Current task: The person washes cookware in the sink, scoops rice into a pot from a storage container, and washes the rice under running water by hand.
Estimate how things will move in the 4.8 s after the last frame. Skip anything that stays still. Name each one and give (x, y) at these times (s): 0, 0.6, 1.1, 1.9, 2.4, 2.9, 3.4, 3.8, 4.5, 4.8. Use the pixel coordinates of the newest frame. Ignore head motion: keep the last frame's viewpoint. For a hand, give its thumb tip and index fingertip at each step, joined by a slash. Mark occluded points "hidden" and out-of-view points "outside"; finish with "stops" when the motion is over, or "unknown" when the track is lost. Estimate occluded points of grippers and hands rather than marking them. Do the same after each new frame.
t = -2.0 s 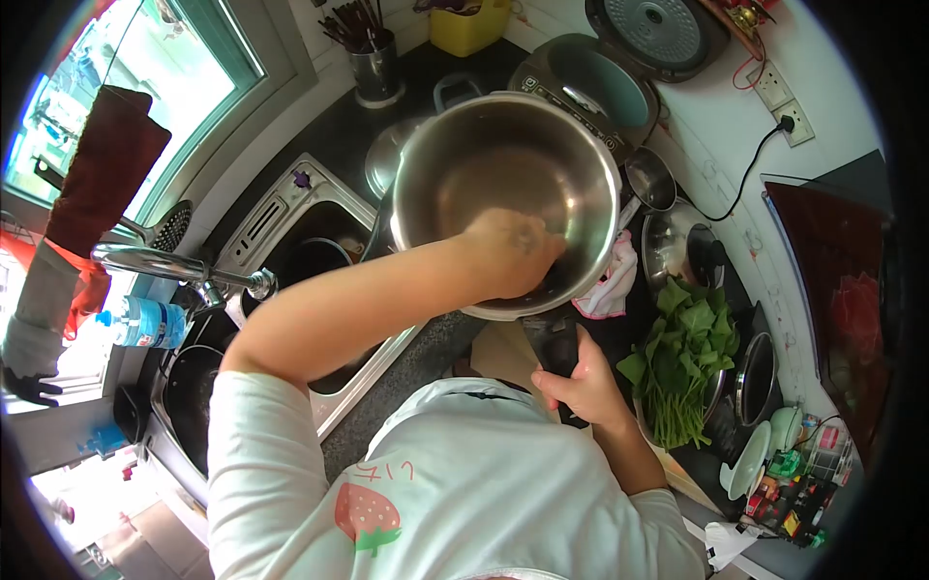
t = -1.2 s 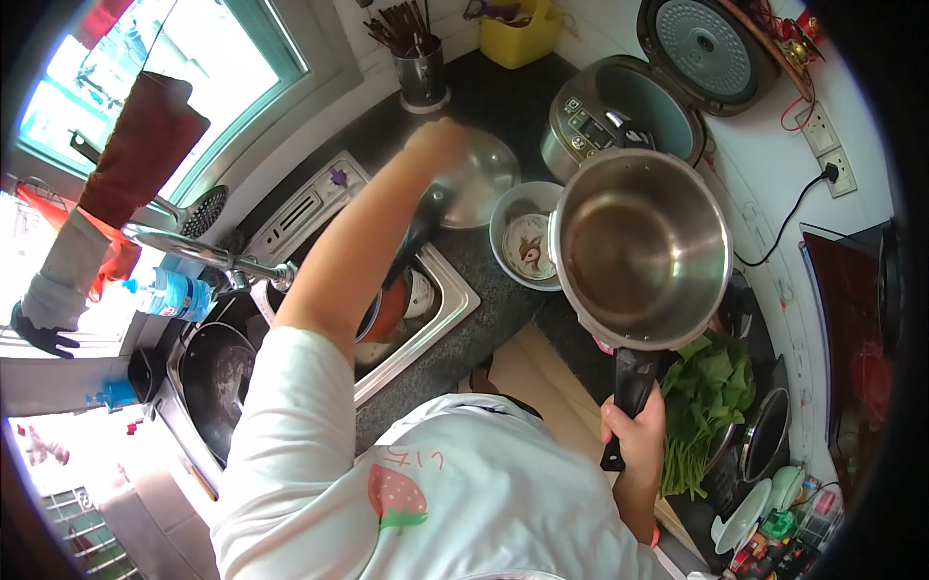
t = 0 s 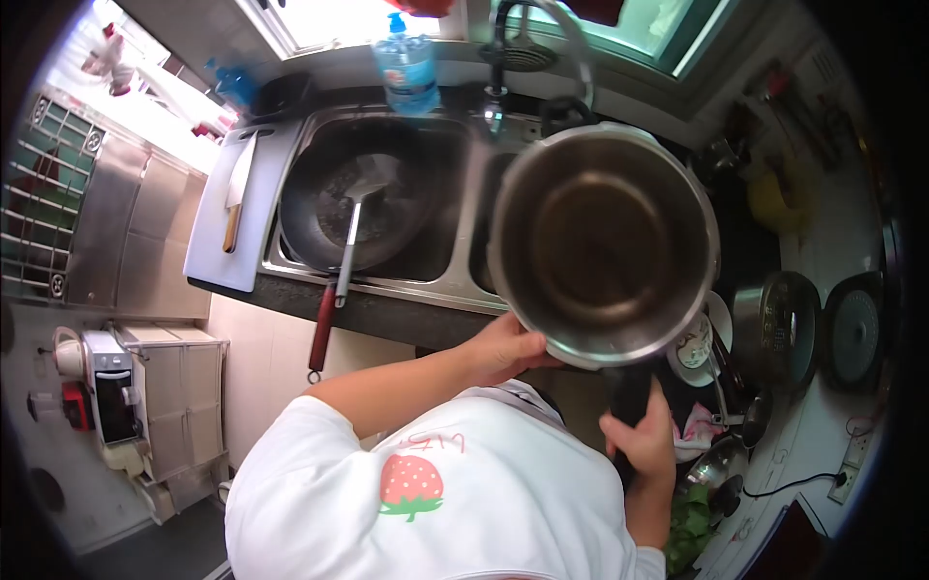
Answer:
steel pressure cooker pot: (602, 246) (298, 185) (276, 199) (197, 482) (242, 534) outside (209, 570) (181, 546) stops
chrome gooseneck faucet: (559, 26) (556, 11) (452, 71) hidden hidden hidden hidden hidden hidden hidden
red rice scoop bowl: hidden hidden hidden hidden hidden hidden hidden hidden (146, 513) (159, 500)
left hand: (543, 330)/(569, 311) (289, 255)/(287, 231) (269, 268)/(265, 247) (231, 516)/(220, 521) (263, 545)/(264, 537) outside/(291, 579) (216, 575)/(218, 571) (186, 556)/(192, 554) stops
right hand: (601, 421)/(622, 368) (566, 136)/(593, 129) (420, 144)/(434, 124) (221, 468)/(211, 461) (232, 469)/(234, 461) (187, 506)/(194, 499) (160, 521)/(159, 518) (150, 512)/(148, 510) (139, 511)/(139, 510) (158, 494)/(159, 491)

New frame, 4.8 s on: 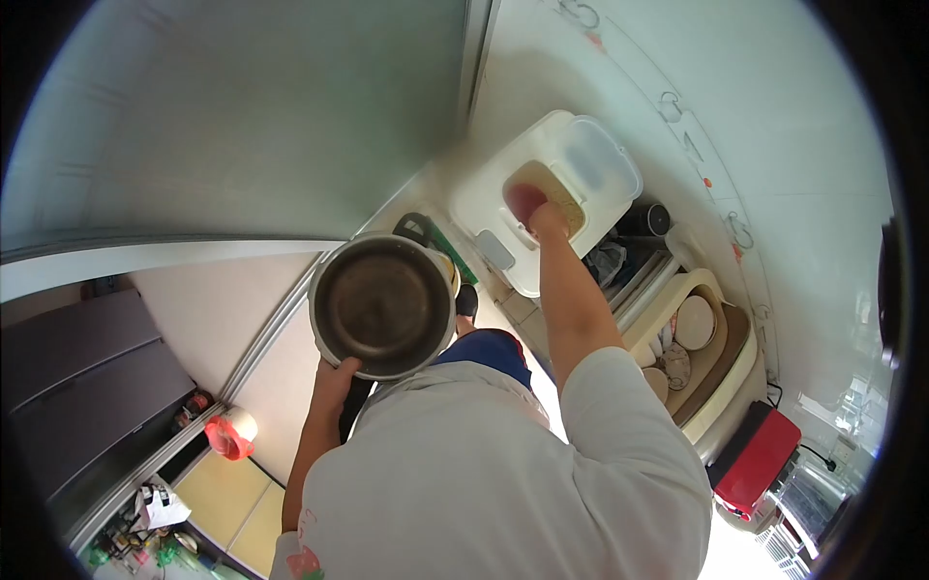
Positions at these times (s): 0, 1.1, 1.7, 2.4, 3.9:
steel pressure cooker pot: (383, 306) (382, 298) (385, 297) (396, 291) (380, 291)
red rice scoop bowl: (525, 200) (559, 194) (535, 197) (376, 271) (550, 212)
left hand: (356, 362)/(350, 339) (361, 354)/(354, 333) (362, 345)/(355, 322) (374, 333)/(372, 305) (358, 348)/(354, 325)
right hand: (537, 216)/(540, 218) (558, 208)/(562, 197) (548, 214)/(545, 202) (411, 262)/(400, 231) (577, 209)/(582, 204)

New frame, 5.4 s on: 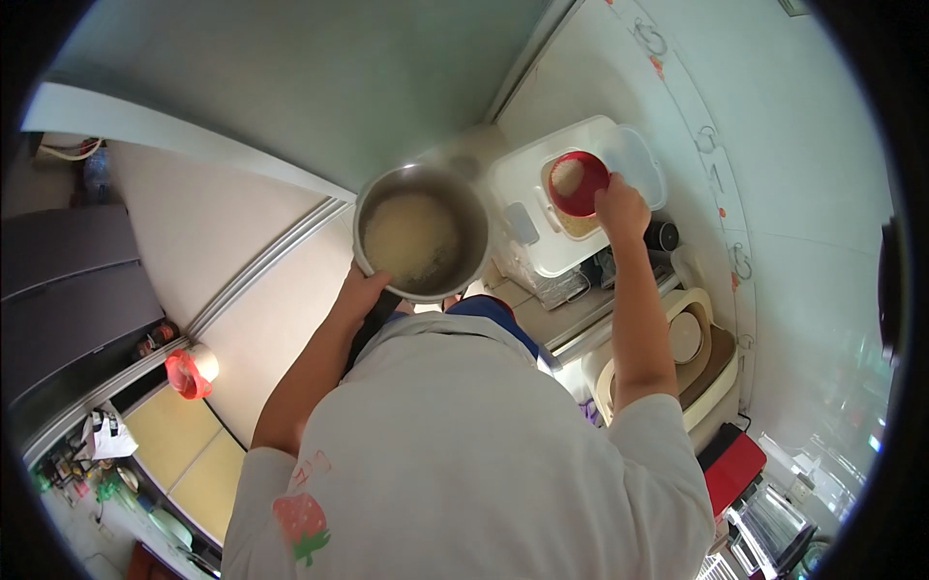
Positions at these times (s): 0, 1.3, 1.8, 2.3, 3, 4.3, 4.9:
steel pressure cooker pot: (421, 232) (417, 231) (410, 241) (406, 250) (397, 260) (432, 250) (425, 239)
red rice scoop bowl: (579, 183) (582, 194) (565, 203) (561, 197) (553, 179) (446, 237) (588, 194)
left hand: (390, 273)/(380, 249) (386, 275)/(383, 257) (383, 302)/(374, 282) (381, 318)/(368, 295) (377, 324)/(362, 303) (410, 291)/(393, 259) (399, 290)/(389, 265)
right hand: (604, 190)/(610, 185) (601, 204)/(610, 201) (632, 187)/(638, 181) (564, 201)/(572, 197) (562, 185)/(562, 192) (460, 223)/(458, 192) (612, 198)/(615, 184)

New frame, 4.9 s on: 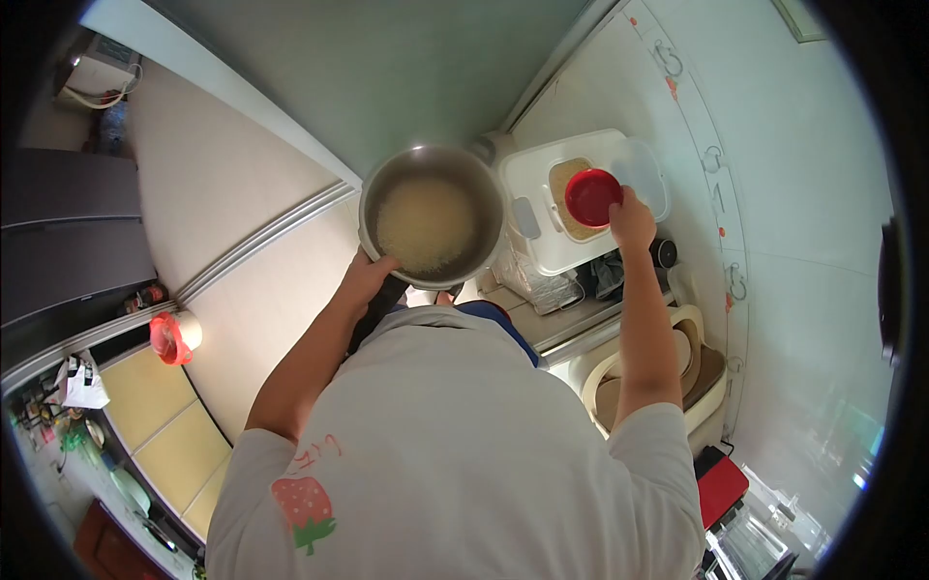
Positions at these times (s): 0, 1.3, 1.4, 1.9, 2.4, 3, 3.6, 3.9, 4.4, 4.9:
steel pressure cooker pot: (431, 215) (370, 247) (332, 271) (214, 456) (243, 531) outside outside outside outside outside
translucent rice bin lid: (642, 177) (581, 194) (558, 204) (301, 500) hidden hidden hidden hidden hidden hidden
red rice scoop bowl: (594, 197) (564, 215) hidden hidden hidden hidden hidden hidden hidden hidden
left hand: (399, 259)/(392, 237) (347, 327)/(340, 300) (320, 352)/(315, 324) (250, 492)/(240, 476) (268, 541)/(269, 533) outside outside outside outside outside
right hand: (616, 203)/(620, 191) (579, 220)/(585, 210) (543, 226)/(552, 212) (230, 447)/(214, 431) (223, 520)/(219, 512) outside/(281, 579) outside outside outside outside

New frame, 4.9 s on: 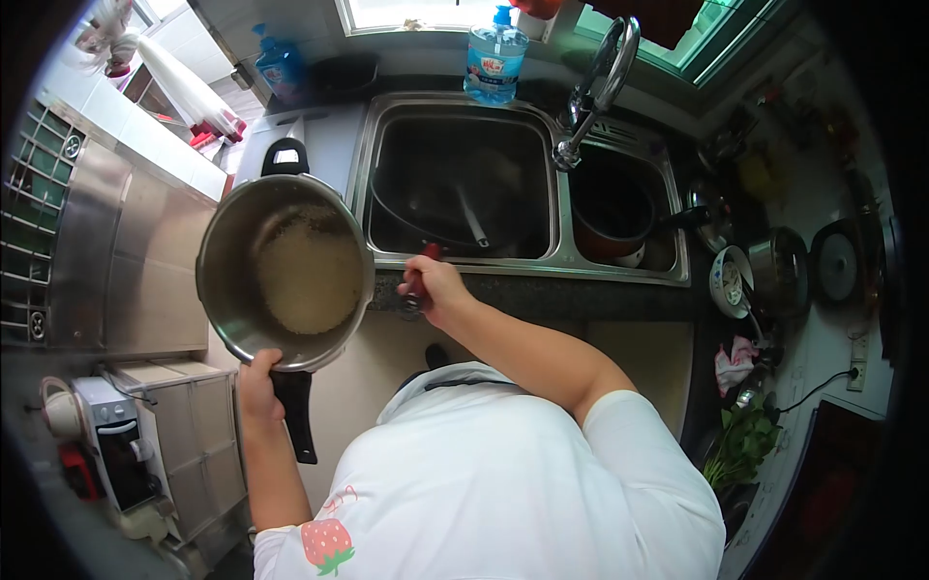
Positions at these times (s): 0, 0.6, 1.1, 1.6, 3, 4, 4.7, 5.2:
steel pressure cooker pot: (285, 271) (428, 125) (494, 175) (506, 169) (507, 157) (506, 155) (503, 160) (509, 169)
chrome gooseneck faucet: (607, 78) (607, 78) (607, 78) (596, 67) (572, 58) stops
black wok with red handle: (453, 188) (434, 179) stops
left hand: (270, 351)/(279, 337) (400, 188)/(421, 202) (472, 209)/(464, 205) (495, 203)/(477, 195) (490, 190)/(451, 182) (489, 186)/(448, 177) (486, 186)/(448, 178) (488, 197)/(453, 189)
right hand: (407, 261)/(407, 272) (593, 200)/(586, 196) (587, 115)/(584, 106) (554, 111)/(549, 111) (495, 209)/(498, 199) (489, 215)/(487, 206) (509, 181)/(505, 176) (466, 214)/(473, 218)

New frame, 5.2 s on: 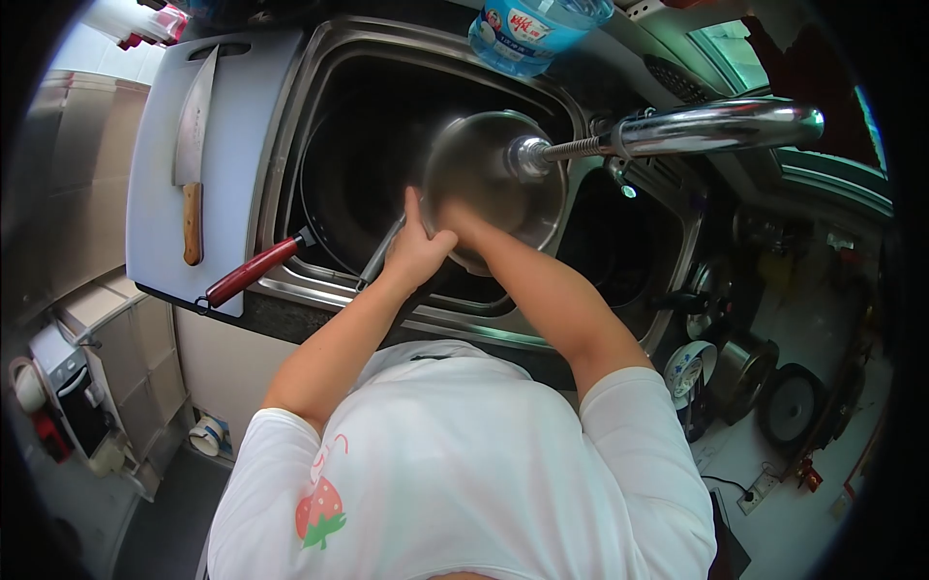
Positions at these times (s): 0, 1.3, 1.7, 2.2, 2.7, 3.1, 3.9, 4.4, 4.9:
left hand: (448, 233)/(407, 189) (440, 233)/(403, 190) (436, 235)/(399, 188) (438, 236)/(403, 193) (436, 237)/(401, 191) (433, 240)/(408, 192) (431, 239)/(395, 191) (430, 227)/(392, 183) (439, 216)/(398, 176)
right hand: (419, 215)/(429, 215) (472, 198)/(474, 178) (416, 223)/(420, 216) (450, 226)/(456, 207) (448, 184)/(449, 172) (415, 242)/(421, 232) (424, 224)/(432, 218) (466, 188)/(463, 189) (506, 134)/(487, 146)

